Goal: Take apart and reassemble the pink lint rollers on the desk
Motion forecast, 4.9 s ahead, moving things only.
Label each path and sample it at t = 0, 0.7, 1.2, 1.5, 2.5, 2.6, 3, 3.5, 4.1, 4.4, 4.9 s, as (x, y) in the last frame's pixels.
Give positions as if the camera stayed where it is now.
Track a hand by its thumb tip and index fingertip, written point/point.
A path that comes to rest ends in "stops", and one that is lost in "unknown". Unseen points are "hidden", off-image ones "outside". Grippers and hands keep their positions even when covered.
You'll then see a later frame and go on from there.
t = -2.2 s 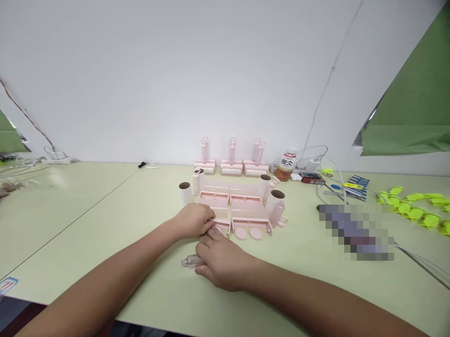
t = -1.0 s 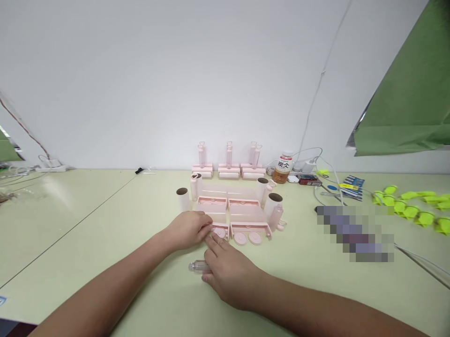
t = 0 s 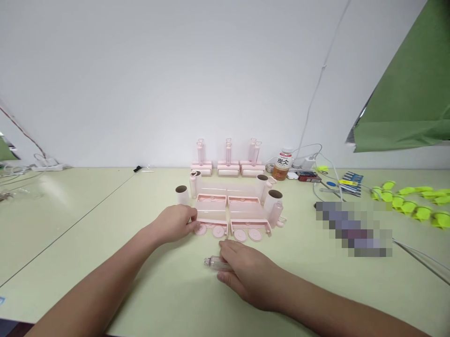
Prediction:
clear pink roller handle: (217, 264) (233, 241) (230, 227) (229, 236) (182, 201) (181, 202) (180, 201) (181, 207) stops
pink handle cap with loop: hidden hidden (258, 239) (256, 247) (248, 242) (248, 241) (247, 243) (242, 256) (165, 212) (174, 213) (176, 216)
left hand: (197, 223)/(189, 228) (237, 244)/(231, 241) (224, 214)/(224, 225) (222, 217)/(230, 231) (190, 207)/(179, 209) (189, 206)/(178, 209) (187, 202)/(178, 201) (240, 266)/(247, 266) (170, 217)/(160, 215) (178, 219)/(170, 215) (167, 214)/(166, 207)
right hand: (222, 274)/(223, 268) (242, 258)/(248, 256) (244, 244)/(251, 242) (245, 251)/(261, 274) (242, 246)/(263, 255) (242, 246)/(264, 254) (242, 248)/(263, 255) (235, 263)/(247, 276) (238, 259)/(247, 271) (241, 263)/(250, 274) (242, 267)/(247, 274)

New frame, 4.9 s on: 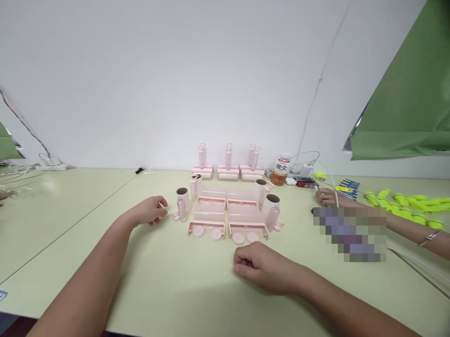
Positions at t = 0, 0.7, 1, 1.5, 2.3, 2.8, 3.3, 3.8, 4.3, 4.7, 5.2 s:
white lint paper roll: (271, 207) (271, 207) (271, 207) (271, 207) (271, 208) (294, 177) (221, 218) (226, 222) (223, 225) (230, 231) (229, 230)
round pink end cap: (252, 237) (252, 237) (252, 237) (252, 237) (252, 237) (252, 237) (253, 242) (254, 247) (255, 252) (257, 253) (259, 253)
left hand: (167, 215)/(167, 208) (174, 219)/(175, 217) (169, 214)/(170, 209) (169, 202)/(168, 203) (158, 185)/(157, 188) (234, 214)/(232, 215) (223, 209)/(214, 206) (225, 215)/(221, 213) (236, 232)/(231, 219) (241, 240)/(236, 228) (241, 238)/(237, 228)
right hand: (240, 269)/(245, 277) (239, 272)/(241, 275) (239, 272)/(241, 276) (239, 269)/(240, 275) (278, 207)/(275, 206) (316, 192)/(319, 194) (252, 240)/(253, 245) (256, 246)/(254, 245) (259, 258)/(256, 256) (259, 241)/(262, 246) (273, 255)/(263, 256)

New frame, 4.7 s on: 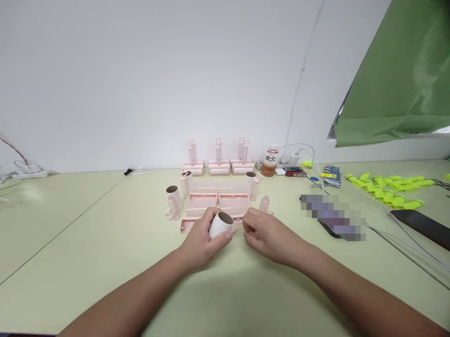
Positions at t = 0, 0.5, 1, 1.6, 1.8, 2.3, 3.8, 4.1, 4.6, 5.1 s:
white lint paper roll: (221, 226) (220, 225) (222, 226) (224, 230) (227, 231) (227, 233) (209, 222) (207, 225) (212, 211) (212, 211)
round pink end cap: (249, 244) (251, 244) (253, 245) (243, 222) (241, 220) (235, 222) (205, 201) (193, 205) hidden hidden
round pink end cap: (230, 231) (230, 231) (230, 231) (230, 231) (230, 231) (230, 231) (230, 231) (235, 236) (241, 243) (238, 233)
left hand: (231, 233)/(227, 222) (231, 232)/(227, 222) (233, 234)/(229, 221) (235, 239)/(234, 224) (237, 241)/(238, 228) (238, 242)/(240, 226) (211, 215)/(202, 200) (199, 200)/(191, 205) (199, 198)/(196, 197) (196, 198)/(202, 201)
right hand: (250, 232)/(252, 237) (264, 244)/(255, 246) (259, 249)/(256, 250) (246, 224)/(238, 228) (244, 226)/(233, 213) (242, 230)/(235, 224) (247, 228)/(237, 216) (236, 247)/(231, 245) (240, 248)/(240, 249) (240, 238)/(248, 242)

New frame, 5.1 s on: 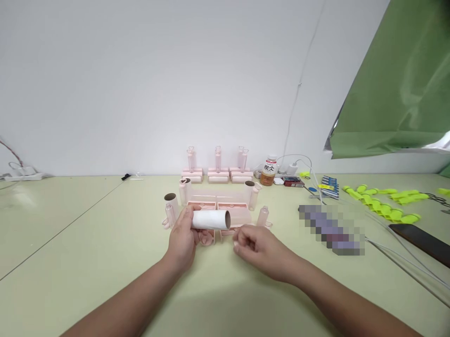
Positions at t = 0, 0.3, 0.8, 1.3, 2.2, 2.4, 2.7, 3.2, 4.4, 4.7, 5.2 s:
white lint paper roll: (210, 220) (218, 226) (221, 227) (224, 224) (212, 217) (216, 222) (221, 237) (226, 253) (231, 268) (223, 246) (232, 259)
round pink end cap: (237, 243) (239, 226) (240, 228) (239, 221) (227, 212) (231, 222) (233, 249) (238, 276) hidden hidden hidden
pink roller housing: hidden hidden hidden hidden (240, 245) (243, 256) (249, 256) (257, 266) (250, 276) (241, 238) (247, 253)
left hand: (194, 206)/(200, 209) (201, 209)/(207, 215) (204, 211)/(208, 217) (210, 213)/(214, 219) (203, 206)/(207, 208) (203, 206)/(208, 214) (209, 211)/(207, 223) (218, 221)/(216, 230) (232, 238)/(232, 235) (233, 259)/(230, 222) (240, 278)/(250, 256)
right hand: (239, 250)/(247, 253) (240, 231)/(242, 229) (239, 234)/(243, 233) (245, 235)/(250, 224) (263, 239)/(264, 244) (258, 234)/(253, 235) (249, 227)/(251, 233) (248, 218)/(250, 236) (239, 224)/(242, 249) (239, 236)/(240, 240) (237, 261)/(238, 258)

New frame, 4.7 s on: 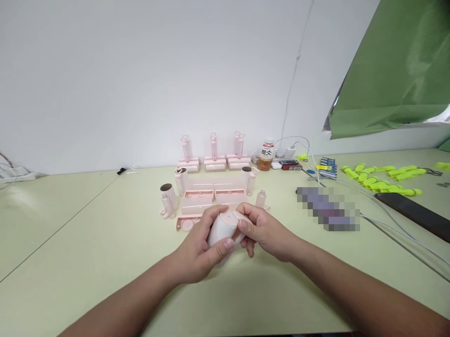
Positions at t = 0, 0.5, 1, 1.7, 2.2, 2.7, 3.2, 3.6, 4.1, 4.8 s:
white lint paper roll: (221, 232) (230, 244) (227, 247) (225, 238) (221, 230) (220, 232) (198, 225) (197, 223) (202, 227) (204, 228)
pink roller housing: (239, 223) (245, 237) (243, 236) (239, 229) (233, 226) (231, 227) (211, 224) (209, 220) (214, 225) (215, 227)
clear pink roller handle: (260, 199) (260, 199) (260, 199) (260, 199) (260, 199) (260, 199) (258, 203) (251, 204) (233, 226) (235, 229)
left hand: (231, 244)/(227, 209) (238, 261)/(248, 239) (243, 263)/(237, 244) (241, 251)/(230, 235) (237, 242)/(225, 227) (234, 242)/(225, 229) (205, 200)/(207, 208) (206, 204)/(208, 205) (213, 208)/(211, 206) (217, 211)/(211, 208)
right hand: (236, 222)/(238, 225) (235, 245)/(237, 242) (235, 253)/(237, 244) (232, 237)/(239, 235) (231, 232)/(222, 223) (235, 227)/(227, 211) (259, 203)/(262, 210) (249, 208)/(252, 211) (239, 233)/(226, 219) (242, 234)/(227, 225)

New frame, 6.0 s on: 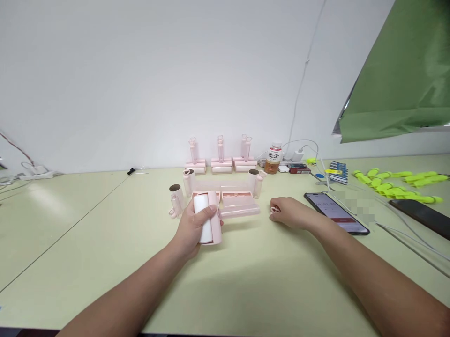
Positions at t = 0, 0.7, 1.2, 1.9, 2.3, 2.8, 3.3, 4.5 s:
clear pink roller handle: (240, 213) (242, 213) (244, 222) (241, 223) (242, 221) (241, 222) (242, 222) (240, 211)
pink handle cap with loop: (274, 210) (267, 209) (269, 223) (264, 222) (265, 220) (267, 220) (266, 221) (269, 212)
right hand: (273, 215)/(279, 216) (264, 208)/(272, 215) (259, 218)/(247, 215) (252, 208)/(245, 220) (254, 202)/(242, 198) (259, 201)/(259, 212) (260, 200)/(265, 215) (261, 200)/(250, 199)

